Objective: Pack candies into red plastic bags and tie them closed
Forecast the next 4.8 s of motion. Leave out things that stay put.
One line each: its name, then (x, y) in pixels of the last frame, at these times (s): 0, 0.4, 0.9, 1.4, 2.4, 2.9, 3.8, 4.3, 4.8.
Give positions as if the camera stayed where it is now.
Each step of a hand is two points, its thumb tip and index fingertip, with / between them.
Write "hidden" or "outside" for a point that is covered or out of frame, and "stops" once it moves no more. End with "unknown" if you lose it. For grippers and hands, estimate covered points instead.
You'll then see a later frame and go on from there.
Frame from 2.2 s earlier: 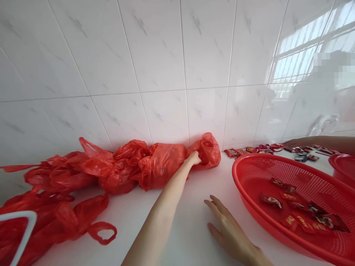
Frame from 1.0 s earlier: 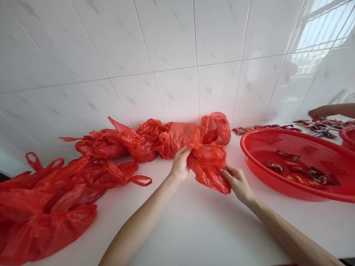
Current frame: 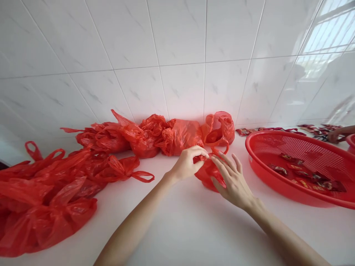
red plastic bag: (211, 171) (205, 163) (207, 186) (201, 167) (204, 174) (205, 170) (206, 171) (206, 175) (207, 177)
left hand: (203, 159)/(209, 160) (176, 146)/(176, 150) (204, 180)/(210, 183) (182, 156)/(184, 156) (184, 169)/(196, 159) (190, 172)/(192, 176) (199, 175)/(204, 182) (196, 193)/(199, 206) (194, 181)/(195, 179)
right hand: (218, 173)/(211, 159) (234, 164)/(225, 159) (233, 176)/(221, 173) (232, 175)/(223, 183) (214, 183)/(216, 172) (224, 178)/(221, 181) (225, 165)/(220, 168) (220, 172)/(216, 178) (222, 187)/(216, 179)

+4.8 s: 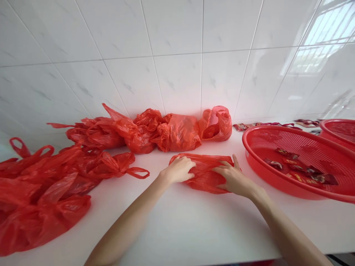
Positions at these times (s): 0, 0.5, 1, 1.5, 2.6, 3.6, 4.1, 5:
left hand: (190, 177)/(191, 175) (191, 179)/(195, 176) (185, 187)/(188, 184) (194, 183)/(193, 186) (189, 180)/(191, 178) (206, 180)/(205, 180) outside/(243, 259) outside
right hand: (218, 182)/(212, 175) (219, 174)/(212, 169) (223, 185)/(220, 176) (224, 175)/(220, 181) (222, 185)/(216, 173) (225, 170)/(220, 164) unknown

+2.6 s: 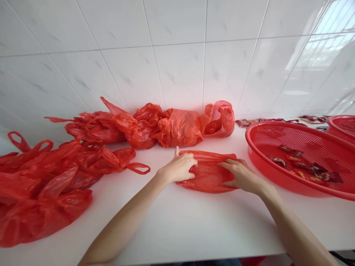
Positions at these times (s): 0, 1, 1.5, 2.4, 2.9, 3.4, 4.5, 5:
handful of red wrapped candies: hidden hidden (290, 164) (290, 164) (289, 166) (297, 170) (268, 154) (283, 135)
left hand: (190, 175)/(192, 173) (208, 176)/(206, 176) (249, 261)/(244, 254) outside/(252, 265) stops
right hand: (223, 181)/(218, 169) (227, 167)/(221, 160) unknown

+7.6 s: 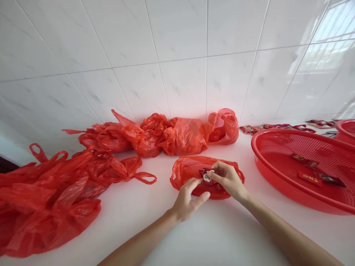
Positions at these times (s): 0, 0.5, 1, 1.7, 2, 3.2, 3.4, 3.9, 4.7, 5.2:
dark red candy with a white label: (207, 176) (201, 179) (202, 180) (202, 182) (202, 180) (201, 177) (200, 177) (199, 173) (199, 170) (200, 169)
left hand: (208, 191)/(209, 182) (199, 178)/(199, 188) (196, 178)/(198, 190) (196, 180)/(194, 194) (196, 179)/(198, 192) (195, 183)/(194, 196) (195, 183)/(194, 197) (192, 181)/(190, 196) (189, 180)/(192, 183) (191, 188)/(197, 183)
right hand: (206, 172)/(211, 174) (202, 179)/(205, 180) (203, 180)/(206, 182) (204, 181)/(203, 192) (207, 174)/(205, 189) (205, 180)/(201, 188) (204, 181)/(201, 189) (207, 174)/(207, 189) (207, 172)/(206, 184) (217, 189)/(210, 167)

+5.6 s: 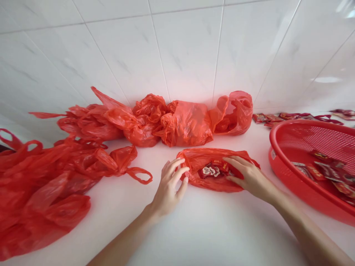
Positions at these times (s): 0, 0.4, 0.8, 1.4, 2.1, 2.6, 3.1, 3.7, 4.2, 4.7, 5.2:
red plastic bag: (215, 170) (214, 168) (216, 167) (215, 165) (214, 167) (214, 164) (209, 164) (207, 164) (211, 165) (217, 163) (207, 142)
left hand: (185, 177)/(190, 171) (183, 173)/(186, 164) (182, 172)/(186, 163) (181, 171)/(184, 160) (191, 180)/(196, 175) (184, 176)/(187, 170) (180, 168)/(181, 159) (181, 169)/(182, 160) (180, 169)/(183, 159) (171, 153)/(171, 140) (155, 103)/(157, 90)
right hand: (227, 174)/(219, 160) (232, 165)/(229, 153) (233, 164)/(232, 146) (231, 165)/(235, 141) (230, 171)/(234, 139) (235, 163)/(242, 135) (234, 160)/(235, 142) (244, 153)/(242, 144) (247, 150)/(246, 143) (268, 129)/(267, 123) (282, 95)/(284, 75)

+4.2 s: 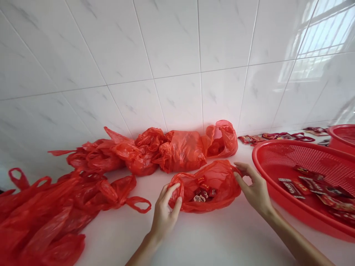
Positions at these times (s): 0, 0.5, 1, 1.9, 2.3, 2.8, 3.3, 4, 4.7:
red plastic bag: (205, 188) (208, 184) (195, 166) (190, 181) (196, 183) (194, 179) (196, 175) (205, 167) (212, 169)
handful of red wrapped candies: (207, 191) (202, 182) hidden hidden hidden hidden hidden hidden hidden
left hand: (178, 195)/(180, 184) (169, 178)/(169, 167) (156, 140)/(157, 131) (173, 136)/(173, 131) (211, 160)/(206, 141) (198, 148)/(196, 154) (189, 144)/(185, 135) (167, 140)/(159, 125) (176, 138)/(170, 129)
right hand: (234, 171)/(233, 164) (242, 152)/(242, 146) (238, 131)/(239, 117) (219, 146)/(218, 135) (208, 158)/(202, 138) (207, 156)/(208, 130) (201, 145)/(198, 155) (232, 124)/(227, 136) (235, 123)/(231, 134)

